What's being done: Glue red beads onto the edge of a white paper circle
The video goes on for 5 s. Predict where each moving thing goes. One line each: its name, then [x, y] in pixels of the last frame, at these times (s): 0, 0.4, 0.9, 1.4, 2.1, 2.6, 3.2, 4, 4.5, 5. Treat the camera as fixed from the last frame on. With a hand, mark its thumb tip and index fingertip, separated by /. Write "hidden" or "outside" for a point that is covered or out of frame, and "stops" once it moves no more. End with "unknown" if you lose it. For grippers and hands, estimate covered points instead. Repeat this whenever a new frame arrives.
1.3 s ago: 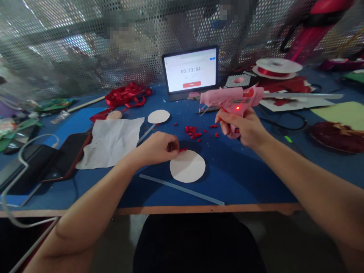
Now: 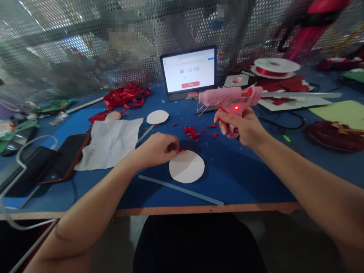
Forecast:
small red bead: [177, 151] [177, 151] [178, 151] [178, 150] [177, 150] [184, 144] stops
small red bead: hidden hidden hidden hidden hidden hidden [185, 129] [186, 129] [176, 123] [177, 121]
left hand: [174, 151]/[177, 152] [175, 152]/[176, 152] [175, 152]/[177, 153] [175, 151]/[177, 151] [179, 159]/[170, 152] [177, 165]/[169, 153] [177, 136]/[177, 134] [187, 130]/[186, 132] [175, 122]/[169, 120] [179, 123]/[174, 121]
right hand: [217, 111]/[218, 123] [218, 110]/[218, 122] [217, 111]/[218, 122] [218, 111]/[218, 122] [217, 111]/[218, 122] [219, 111]/[218, 122] [219, 109]/[218, 119] [220, 107]/[219, 118] [217, 111]/[217, 121] [213, 118]/[215, 126]

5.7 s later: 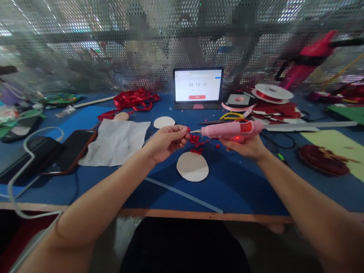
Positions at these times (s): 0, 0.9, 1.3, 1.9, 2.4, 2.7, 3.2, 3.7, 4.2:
pink hot glue gun: [232, 130] [233, 130] [234, 130] [233, 131] [237, 125] [236, 127] [231, 130] [231, 130] [244, 121]
small red bead: [188, 130] [189, 131] [189, 132] [188, 131] [189, 133] [189, 134] [188, 130] [188, 130] [191, 139]
left hand: [191, 130]/[187, 134] [191, 132]/[186, 137] [191, 134]/[187, 138] [191, 134]/[186, 137] [192, 133]/[185, 137] [193, 134]/[187, 137] [191, 131]/[183, 135] [190, 132]/[184, 135] [194, 141]/[189, 143]
right hand: [218, 142]/[224, 144] [219, 141]/[222, 137] [219, 140]/[221, 139] [217, 143]/[224, 142] [221, 136]/[227, 138] [221, 139]/[225, 140] [217, 142]/[222, 140] [218, 142]/[223, 140] [226, 132]/[230, 135]

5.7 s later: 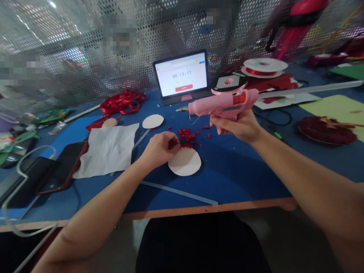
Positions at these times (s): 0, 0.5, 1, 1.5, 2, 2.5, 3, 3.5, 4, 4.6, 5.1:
pink hot glue gun: [224, 105] [224, 105] [224, 105] [224, 105] [224, 105] [226, 104] [225, 102] [224, 103] [215, 116] stops
small red bead: hidden hidden hidden hidden hidden [182, 135] [181, 135] [178, 132] [169, 122] [170, 125] [171, 125]
left hand: [176, 147]/[177, 147] [177, 148]/[177, 147] [175, 148]/[177, 148] [176, 148]/[177, 148] [175, 149]/[177, 147] [172, 134]/[171, 135] [180, 137]/[183, 136] [177, 132]/[177, 133] [169, 124]/[167, 128] stops
right hand: [208, 120]/[214, 124] [207, 121]/[214, 123] [207, 120]/[215, 123] [208, 120]/[215, 123] [207, 120]/[215, 123] [208, 120]/[215, 120] [208, 118]/[214, 121] [209, 119]/[215, 122] [204, 130]/[210, 130] stops

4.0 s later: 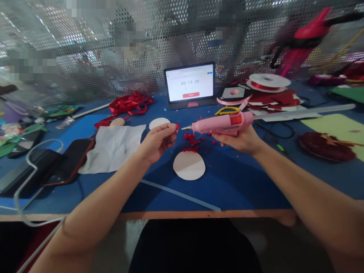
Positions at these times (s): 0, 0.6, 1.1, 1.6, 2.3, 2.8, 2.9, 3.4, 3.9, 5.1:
pink hot glue gun: [223, 124] [222, 125] [221, 124] [222, 124] [227, 119] [232, 116] [230, 118] [225, 119] [221, 120] [229, 110]
small red bead: [178, 126] [179, 129] [180, 129] [180, 129] [180, 130] [182, 132] [182, 132] [182, 131] [178, 129] [180, 149]
left hand: [179, 128]/[176, 132] [180, 129]/[178, 134] [179, 130]/[178, 133] [180, 129]/[179, 134] [182, 131]/[178, 136] [183, 131]/[178, 138] [183, 132]/[177, 137] [181, 132]/[177, 136] [179, 130]/[175, 134] [180, 149]/[178, 150]
right hand: [211, 136]/[216, 136] [211, 137]/[216, 136] [211, 138]/[214, 135] [211, 137]/[216, 136] [214, 132]/[220, 133] [216, 127]/[220, 130] [215, 131]/[219, 132] [214, 132]/[219, 133] [212, 132]/[214, 129] [216, 121]/[221, 127]

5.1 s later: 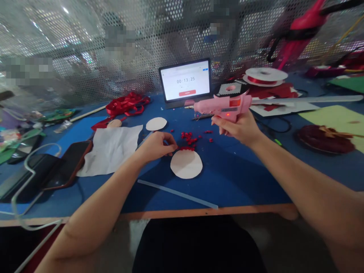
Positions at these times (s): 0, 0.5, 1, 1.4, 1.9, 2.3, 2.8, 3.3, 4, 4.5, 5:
left hand: [177, 148]/[176, 149] [177, 149]/[177, 151] [178, 148]/[178, 150] [178, 151]/[179, 150] [177, 150]/[178, 152] [176, 150]/[177, 151] [179, 150]/[177, 149] [177, 149]/[178, 150] [178, 149]/[178, 150] [177, 149]/[178, 150] [176, 140]/[176, 140]

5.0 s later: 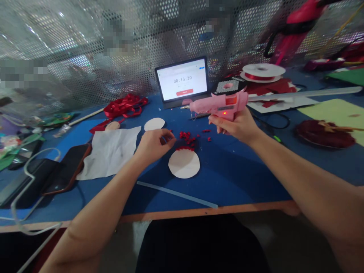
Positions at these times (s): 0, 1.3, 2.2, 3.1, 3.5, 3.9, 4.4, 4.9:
pink hot glue gun: [220, 105] [218, 109] [212, 118] [213, 118] [213, 118] [213, 118] [212, 121] [211, 121]
small red bead: hidden [170, 129] [157, 120] [161, 123] [154, 120] [163, 124] [169, 128] [172, 129]
left hand: [174, 141]/[174, 140] [173, 131]/[170, 129] [160, 121]/[157, 121] [164, 126]/[162, 126] [158, 119]/[155, 121] [165, 125]/[162, 123] [170, 129]/[167, 128] [173, 131]/[171, 131]
right hand: [209, 118]/[214, 124] [208, 121]/[214, 126] [205, 131]/[209, 131] [205, 131]/[209, 130] [205, 131]/[209, 130] [205, 133]/[209, 131] [203, 134]/[212, 136] [203, 134]/[211, 136]

